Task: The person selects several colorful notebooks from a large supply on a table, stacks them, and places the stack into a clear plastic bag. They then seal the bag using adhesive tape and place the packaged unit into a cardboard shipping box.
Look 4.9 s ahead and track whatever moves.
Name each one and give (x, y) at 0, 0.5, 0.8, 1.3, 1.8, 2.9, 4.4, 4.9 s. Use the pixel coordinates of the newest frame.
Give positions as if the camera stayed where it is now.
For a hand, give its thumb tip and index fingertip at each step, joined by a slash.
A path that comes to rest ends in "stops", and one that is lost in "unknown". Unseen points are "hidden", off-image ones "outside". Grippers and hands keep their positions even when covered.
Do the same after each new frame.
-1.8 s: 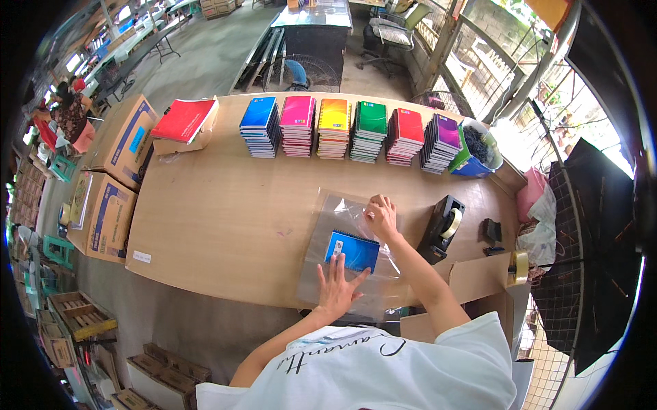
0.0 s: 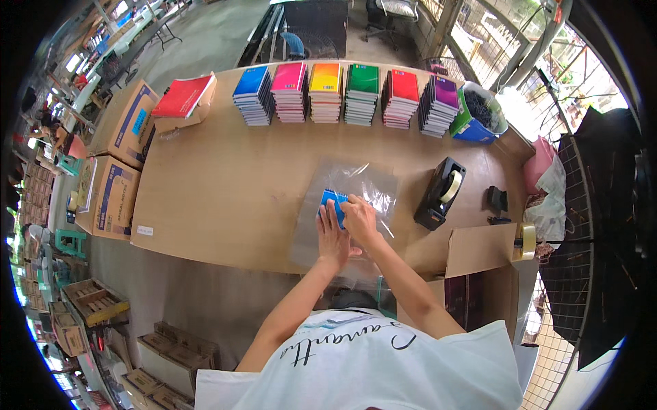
stack of small spiral notebooks: (344, 210) (347, 208) (349, 209) (347, 212) (345, 211) (346, 212) (342, 228) (339, 231)
clear plastic wrapper: (354, 205) (354, 204) (355, 207) (349, 210) (349, 212) (348, 213) (340, 231) (339, 232)
left hand: (360, 251)/(348, 206) (359, 244)/(345, 203) (358, 245)/(351, 206) (311, 203)/(320, 196) (330, 225)/(335, 212) (331, 226)/(336, 214) (322, 240)/(311, 207) (308, 227)/(342, 232)
right hand: (347, 213)/(345, 212) (344, 218)/(343, 216) (345, 223)/(349, 216) (339, 230)/(349, 209) (388, 233)/(396, 224) (373, 205)/(376, 210) (355, 245)/(371, 219) (354, 228)/(355, 224)

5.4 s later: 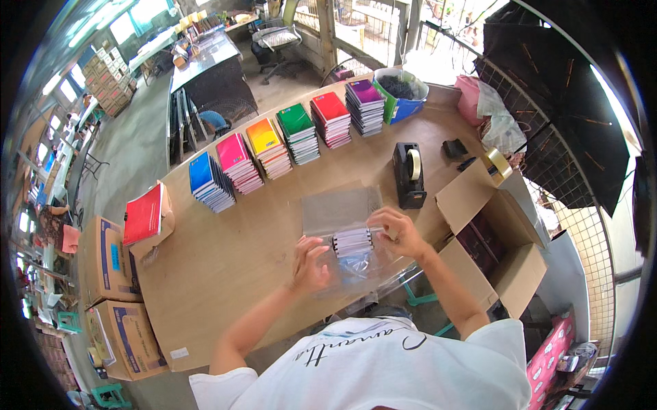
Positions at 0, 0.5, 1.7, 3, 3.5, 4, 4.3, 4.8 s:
left hand: (325, 268)/(331, 249) (324, 269)/(338, 247) (353, 267)/(360, 244) (357, 245)/(335, 216) (352, 248)/(352, 243) (353, 249)/(354, 245) (355, 250)/(355, 248) (359, 251)/(356, 213)
right hand: (379, 243)/(365, 223) (367, 231)/(362, 225) (354, 244)/(356, 195) (364, 245)/(368, 206) (381, 231)/(377, 227) (419, 194)/(420, 199) (396, 216)/(395, 222) (357, 260)/(365, 269)

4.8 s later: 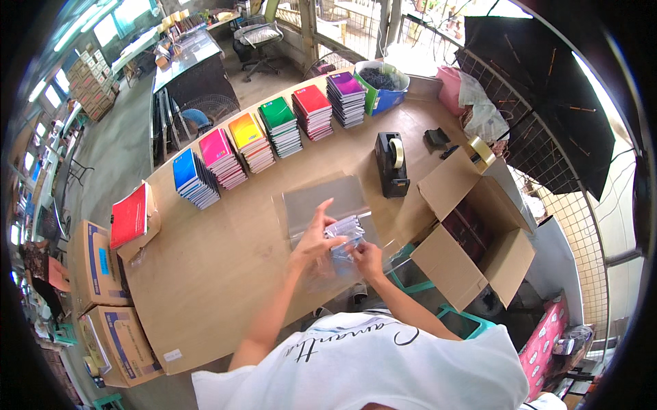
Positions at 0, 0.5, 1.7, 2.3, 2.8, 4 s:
stack of small spiral notebooks: (344, 237) (339, 234) (332, 248) stops
clear plastic wrapper: (344, 239) (339, 237) (332, 250) stops
left hand: (342, 241)/(337, 204) (335, 259)/(314, 226) (337, 258)/(311, 241) (326, 272)/(339, 245) (342, 265)/(335, 241) (336, 240)/(314, 220)
right hand: (341, 251)/(350, 259) (341, 252)/(345, 219) (343, 260)/(341, 244) (357, 233)/(354, 228) (339, 240)/(325, 199) (339, 230)/(331, 225)

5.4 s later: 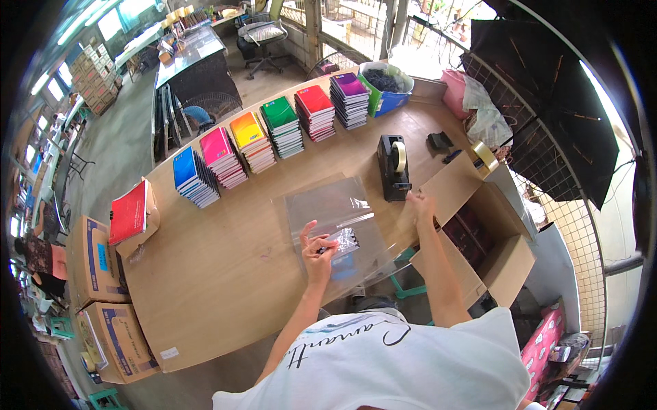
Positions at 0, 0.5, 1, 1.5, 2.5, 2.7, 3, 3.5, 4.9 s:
stack of small spiral notebooks: (341, 249) (340, 253) (338, 260) (390, 278) hidden hidden hidden hidden hidden
clear plastic wrapper: (341, 249) (340, 253) (338, 260) (390, 278) hidden hidden hidden hidden hidden
clear plastic wrapper: hidden hidden (326, 226) (332, 229) (331, 237) (336, 238) (332, 248) (341, 258) (332, 238)
blue spiral notebook: (185, 166) (185, 166) (185, 166) (185, 166) (185, 166) (185, 166) (185, 166) (185, 166) (237, 196)
pink spiral notebook: (216, 146) (216, 146) (216, 146) (216, 146) (216, 146) (216, 146) (216, 146) (216, 146) (211, 181)
left hand: (338, 245)/(335, 244) (337, 247)/(338, 249) (340, 270)/(322, 234) (317, 258)/(318, 230) (292, 228)/(289, 223) (289, 227)/(284, 219) (283, 227)/(274, 214) (334, 306)/(333, 282) (201, 197)/(212, 188)
right hand: (404, 193)/(404, 200) (345, 240)/(350, 252) (367, 243)/(355, 259) (405, 276)/(397, 272) (408, 245)/(406, 235) (359, 261)/(354, 240) (354, 274)/(344, 242) (388, 272)/(360, 259) (216, 163)/(222, 144)

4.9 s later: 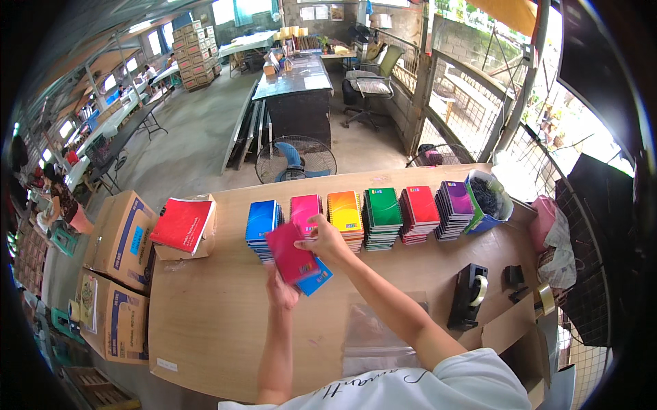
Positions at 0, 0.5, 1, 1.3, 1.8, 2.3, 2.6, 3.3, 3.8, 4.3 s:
blue spiral notebook: (311, 275) (322, 279) (341, 285) (344, 291) (357, 285) (358, 294) (377, 302) (389, 294) (385, 290) (398, 307)
pink spiral notebook: (291, 252) (308, 267) (334, 276) (338, 283) (352, 277) (352, 284) (371, 294) hidden hidden hidden
yellow spiral notebook: (344, 210) (344, 208) (325, 267) (333, 275) (347, 270) (348, 276) (368, 288) hidden hidden hidden
green spiral notebook: (383, 206) (383, 206) (383, 206) (383, 206) (378, 207) (354, 216) (368, 286) (383, 287) (386, 272) (403, 292)
red spiral notebook: (420, 204) (420, 204) (420, 204) (420, 204) (420, 204) (420, 204) (420, 204) (377, 269) (378, 286) hidden
purple spiral notebook: (458, 198) (458, 198) (458, 198) (458, 198) (458, 198) (458, 198) (458, 198) (458, 198) (457, 199) (387, 300)
left hand: (272, 261)/(287, 254) (298, 265)/(304, 259) (317, 272)/(326, 266) (326, 279)/(333, 275) (343, 274)/(339, 264) (333, 275)/(343, 267) (357, 286)/(369, 283) (365, 278)/(374, 268) (380, 288)/(377, 276) (369, 306)/(380, 302)
right hand: (303, 236)/(315, 217) (346, 206)/(356, 187) (393, 197)/(401, 194) (424, 198)/(436, 192) (372, 205)/(393, 190) (379, 228)/(362, 217) (411, 223)/(406, 213) (394, 269)/(401, 256) (458, 195)/(456, 193) (390, 331)/(389, 313)

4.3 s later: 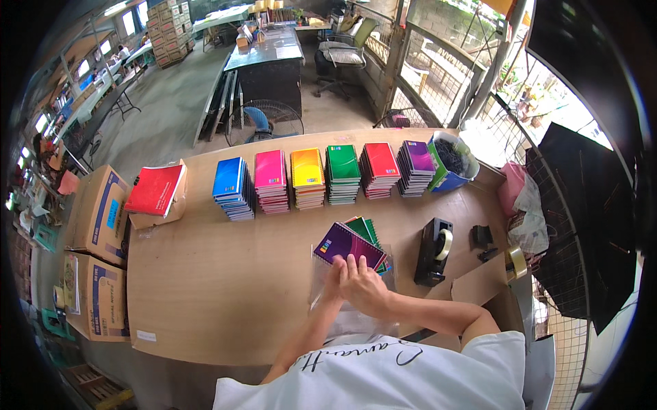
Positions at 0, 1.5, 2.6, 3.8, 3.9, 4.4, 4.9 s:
clear plastic wrapper: (354, 313) (354, 313) (354, 313) (354, 313) (354, 313) (348, 311) (342, 299)
blue spiral notebook: (359, 256) (358, 314) (358, 306) (344, 298) stops
pink spiral notebook: hidden (358, 311) (359, 299) (346, 294) (346, 294) hidden hidden
green spiral notebook: (363, 241) (357, 300) (358, 290) hidden hidden hidden hidden
purple spiral notebook: (348, 249) (357, 289) (361, 279) hidden hidden hidden hidden
left hand: (332, 258)/(344, 255) (362, 327)/(337, 283) (352, 336)/(329, 310) (340, 347)/(322, 315) (339, 346)/(322, 315) (327, 334)/(324, 325) (326, 316)/(321, 305)
right hand: (352, 279)/(349, 261) (355, 327)/(374, 282) (364, 305)/(374, 284) (329, 299)/(338, 276) (330, 298)/(339, 277) (335, 343)/(340, 325) (378, 297)/(381, 298)

